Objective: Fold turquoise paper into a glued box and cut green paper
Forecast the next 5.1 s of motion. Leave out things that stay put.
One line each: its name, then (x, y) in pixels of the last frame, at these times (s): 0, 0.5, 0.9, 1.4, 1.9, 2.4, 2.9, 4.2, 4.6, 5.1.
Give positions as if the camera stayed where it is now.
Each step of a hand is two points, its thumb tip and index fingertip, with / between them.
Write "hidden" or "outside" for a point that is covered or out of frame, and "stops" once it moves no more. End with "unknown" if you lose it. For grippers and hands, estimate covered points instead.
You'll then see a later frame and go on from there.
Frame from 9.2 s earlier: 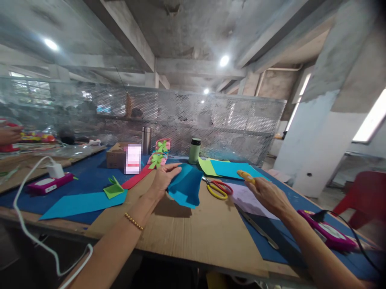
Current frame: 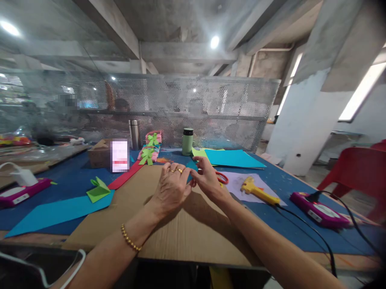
folded turquoise paper box: (191, 172) (184, 177) (185, 173) (187, 177) (190, 182) (189, 182) (191, 183) (194, 188) stops
left hand: (191, 182)/(191, 174) (179, 171)/(181, 171) (176, 168)/(177, 171) (180, 169)/(180, 172) (183, 171)/(183, 174) (184, 171)/(183, 170) (184, 171)/(183, 171) (190, 178)/(191, 175) stops
right hand: (191, 170)/(192, 159) (184, 171)/(186, 162) (191, 166)/(191, 161) (191, 167)/(193, 167) (191, 168)/(191, 169) (191, 170)/(187, 164) (191, 166)/(193, 175) (192, 174)/(194, 177) (193, 176)/(196, 179) (194, 177)/(196, 177)

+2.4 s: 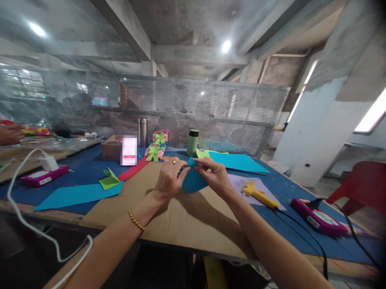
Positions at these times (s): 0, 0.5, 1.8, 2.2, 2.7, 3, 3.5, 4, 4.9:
left hand: (189, 168)/(188, 168) (189, 168)/(188, 168) (194, 174)/(195, 173) (195, 176)/(195, 172) (196, 176)/(196, 171) (197, 177)/(198, 172) (195, 174)/(194, 173) stops
right hand: (195, 167)/(192, 162) (196, 164)/(197, 172) (196, 171)/(197, 174) stops

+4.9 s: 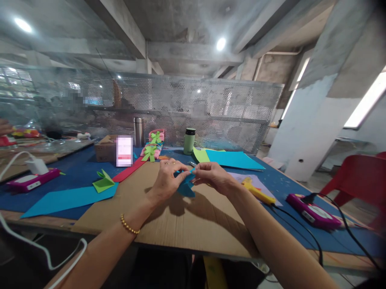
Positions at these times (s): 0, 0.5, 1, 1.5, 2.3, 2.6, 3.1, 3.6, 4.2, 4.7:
folded turquoise paper box: (186, 184) (187, 182) (186, 182) (189, 183) (189, 183) (189, 184) (190, 183) (191, 186) (191, 192) (185, 183)
left hand: (190, 172)/(190, 174) (186, 168)/(186, 171) (186, 168)/(186, 170) (187, 170)/(185, 171) (187, 170)/(183, 174) (189, 172)/(189, 174) (190, 172)/(192, 173) (187, 165)/(189, 166) (189, 168)/(190, 171) (185, 166)/(186, 167)
right hand: (191, 172)/(195, 175) (194, 164)/(196, 166) (190, 171)/(189, 169) (192, 169)/(190, 167) (191, 171)/(191, 171) (191, 172)/(195, 176) (190, 169)/(193, 171) (193, 166)/(190, 164) (193, 165)/(193, 169) (189, 166)/(188, 169)

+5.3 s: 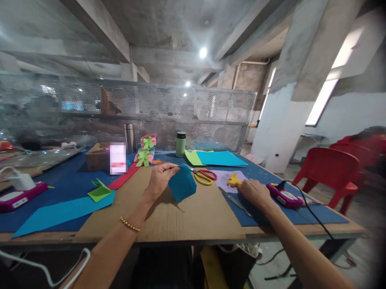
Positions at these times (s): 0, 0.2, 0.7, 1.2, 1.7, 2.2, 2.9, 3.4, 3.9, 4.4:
folded turquoise paper box: (182, 183) (181, 183) (173, 174) (173, 178) stops
yellow hot glue gun: (236, 182) (235, 182) (213, 152) (207, 160) stops
left hand: (180, 168)/(180, 169) (180, 169)/(180, 169) (170, 161)/(172, 163) (171, 164)/(173, 163) (172, 165)/(174, 163) (174, 165)/(177, 165) stops
right hand: (239, 186)/(244, 189) (238, 186)/(242, 187) (210, 158)/(206, 163) (204, 166)/(201, 174) stops

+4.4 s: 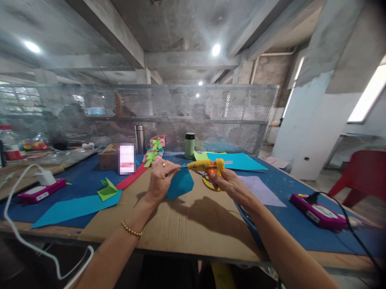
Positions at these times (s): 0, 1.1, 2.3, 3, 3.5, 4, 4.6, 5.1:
folded turquoise paper box: (180, 182) (180, 181) (185, 174) (197, 201) (190, 200) (192, 212) (195, 215) (194, 217)
yellow hot glue gun: (211, 165) (244, 188) (250, 192) stops
left hand: (179, 168)/(182, 168) (174, 163)/(176, 162) (173, 166)/(172, 162) (170, 209)/(181, 197) (179, 198)/(192, 179) (176, 218)/(191, 192) (183, 214)/(193, 207) (188, 204)/(190, 210)
right hand: (209, 172)/(211, 182) (243, 189)/(249, 188) (190, 156)/(189, 159) (221, 205)/(212, 206) (209, 209)/(203, 212) (207, 218)/(208, 221) (208, 222)/(199, 220) (208, 211)/(194, 215)

